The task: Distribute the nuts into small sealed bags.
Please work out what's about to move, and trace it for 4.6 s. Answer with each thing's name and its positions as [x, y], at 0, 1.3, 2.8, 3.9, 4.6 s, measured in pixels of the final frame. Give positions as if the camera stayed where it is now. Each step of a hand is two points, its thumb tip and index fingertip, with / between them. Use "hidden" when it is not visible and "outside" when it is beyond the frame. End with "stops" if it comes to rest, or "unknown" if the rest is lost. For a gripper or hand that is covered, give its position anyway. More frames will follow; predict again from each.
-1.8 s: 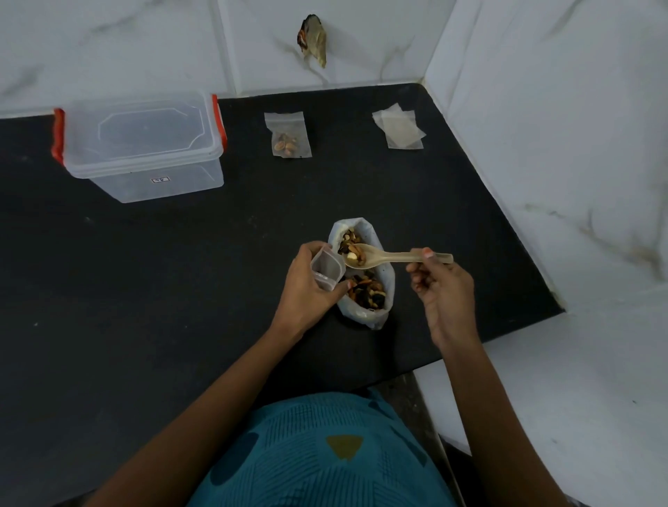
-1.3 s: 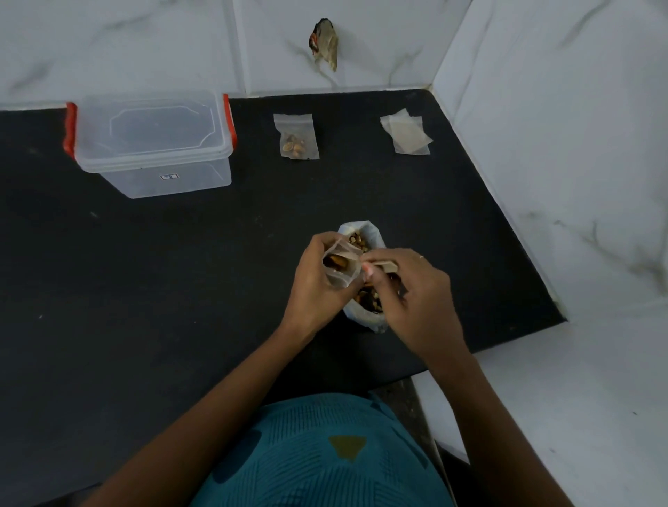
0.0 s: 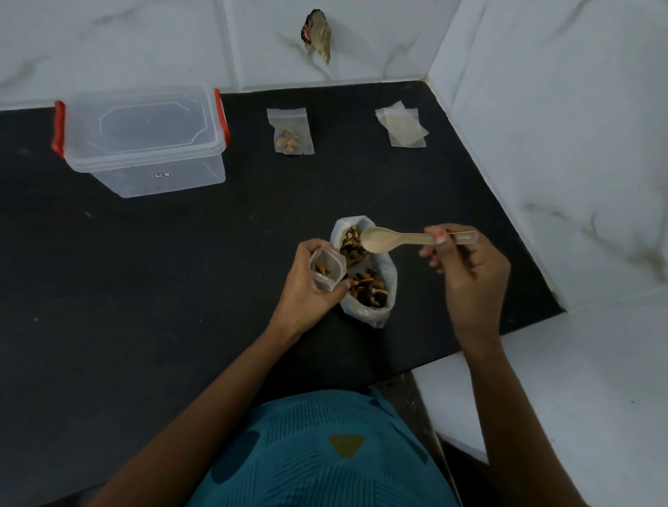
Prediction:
wooden spoon: [412, 239] [387, 270] [403, 274] [368, 256] [390, 249]
small clear zip bag: [328, 269] [329, 283] [328, 283] [332, 264] [336, 266]
left hand: [349, 282]/[331, 246] [349, 293]/[333, 263] [348, 297]/[331, 263] [359, 273]/[338, 238] [355, 281]/[339, 239]
right hand: [439, 231]/[428, 224] [403, 262]/[394, 261] [425, 270]/[413, 269] [386, 255]/[376, 244] [412, 242]/[401, 237]

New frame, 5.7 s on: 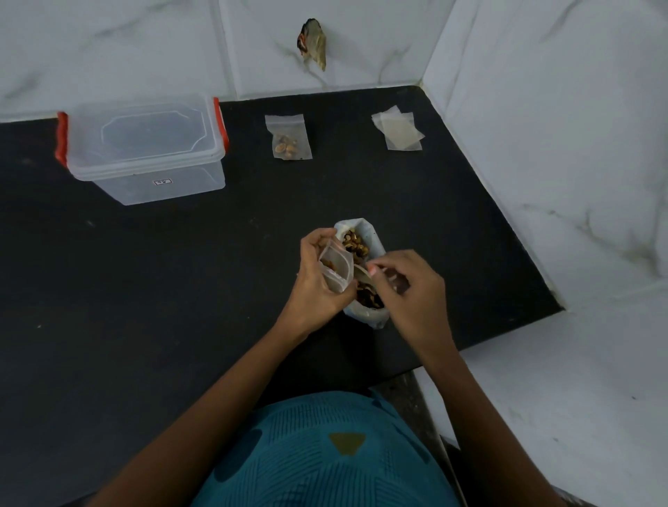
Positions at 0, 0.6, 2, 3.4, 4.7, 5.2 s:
wooden spoon: [365, 273] [385, 292] stops
small clear zip bag: [336, 267] [340, 276] [355, 238] [342, 245] [353, 246] [357, 249]
left hand: [363, 282]/[337, 232] [330, 236]/[334, 228] [334, 216]/[323, 184] [339, 220]/[344, 211] [339, 218]/[344, 211] [348, 222]/[354, 211]
right hand: [368, 266]/[364, 261] [361, 252]/[362, 242] [356, 218]/[360, 227] [358, 219]/[353, 212] [356, 227]/[350, 218] [354, 229]/[357, 221]

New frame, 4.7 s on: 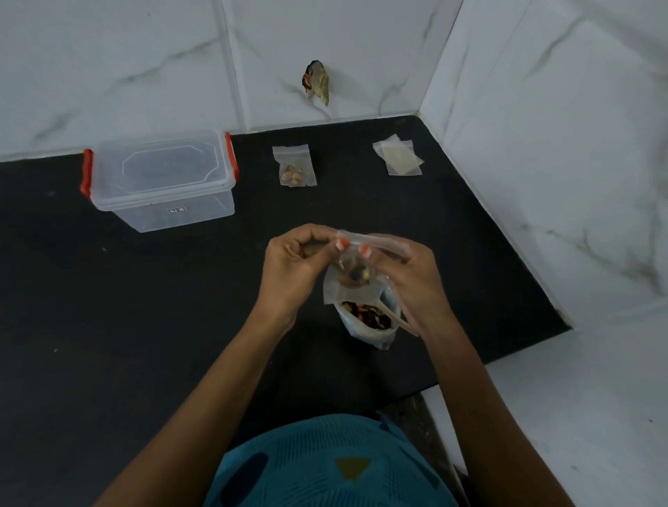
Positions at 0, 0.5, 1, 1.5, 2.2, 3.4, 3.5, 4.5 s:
small clear zip bag: [357, 269] [361, 271] [369, 267] [384, 267] [404, 251] [373, 207] [371, 200] [350, 156]
left hand: [343, 242]/[348, 236] [352, 246]/[357, 236] [356, 250]/[359, 234] [378, 247]/[382, 237] [377, 228]/[387, 223] [347, 193]/[356, 189] [348, 186]/[356, 184] [335, 149]/[330, 146]
right hand: [360, 250]/[354, 242] [357, 253]/[360, 245] [375, 246]/[377, 236] [388, 248]/[388, 238] [415, 225]/[409, 221] [392, 188]/[388, 185] [388, 184]/[384, 182] [361, 148]/[357, 142]

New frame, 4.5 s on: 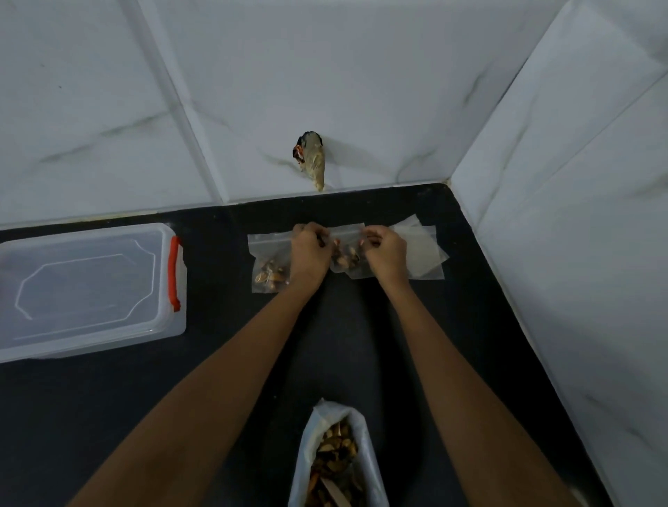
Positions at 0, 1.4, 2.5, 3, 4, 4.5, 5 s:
small clear zip bag: [421, 252] [427, 265] outside outside outside outside outside
left hand: [331, 238]/[325, 231] [411, 273]/[409, 259] outside outside outside/[297, 499] outside outside
right hand: [365, 238]/[362, 228] [439, 255]/[440, 251] outside outside outside/[306, 501] outside outside

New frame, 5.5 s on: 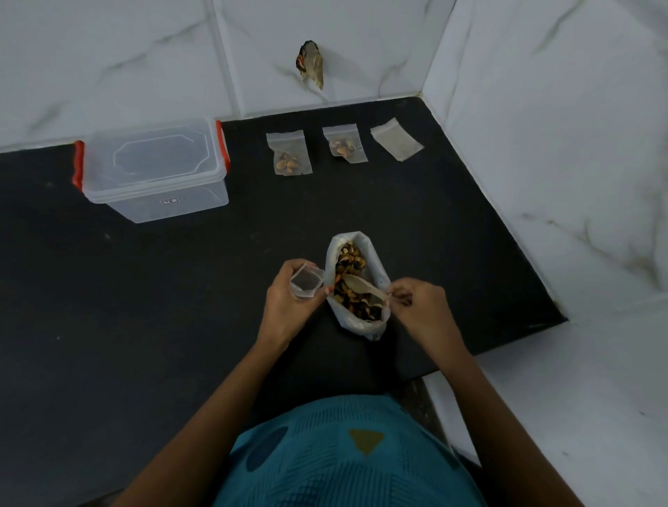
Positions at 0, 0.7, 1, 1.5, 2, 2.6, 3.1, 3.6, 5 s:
wooden spoon: [374, 291] [369, 259] [377, 274] [370, 273] [385, 278] [388, 282] [392, 278] [400, 275] [350, 262]
small clear zip bag: [306, 282] [317, 277] [316, 278] [316, 279] [315, 288] [317, 290] [316, 289] [325, 276] [326, 263]
left hand: [331, 288]/[316, 264] [337, 279]/[332, 268] [335, 277]/[330, 266] [336, 280]/[331, 267] [336, 289]/[330, 272] [338, 292]/[333, 272] [341, 298]/[326, 268] [348, 294]/[327, 254] [360, 273]/[334, 241]
right hand: [387, 297]/[383, 289] [370, 268]/[365, 259] [385, 285]/[376, 280] [375, 281]/[368, 277] [395, 280]/[390, 275] [404, 276]/[392, 280] [412, 273]/[402, 274] [426, 271]/[411, 270] [355, 267]/[346, 258]

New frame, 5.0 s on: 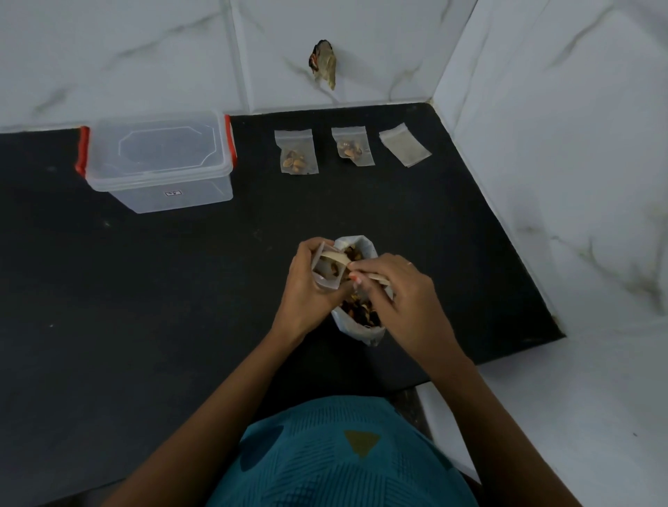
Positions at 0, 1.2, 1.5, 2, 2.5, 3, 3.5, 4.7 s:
wooden spoon: [356, 268] [369, 271] [356, 291] [369, 287] [377, 291] [389, 289] stops
small clear zip bag: [330, 267] [284, 265] [296, 271] [305, 281] [313, 285] stops
left hand: [364, 279]/[338, 245] [317, 273]/[295, 244] [321, 279]/[307, 252] [330, 291]/[318, 264] [336, 294]/[327, 269] [338, 296]/[328, 270] stops
right hand: [360, 272]/[350, 263] [374, 282]/[366, 268] [369, 306]/[356, 295] [379, 299]/[367, 290] [384, 296]/[381, 287] [399, 291]/[393, 284] [397, 281]/[388, 280] [400, 280]/[390, 285]

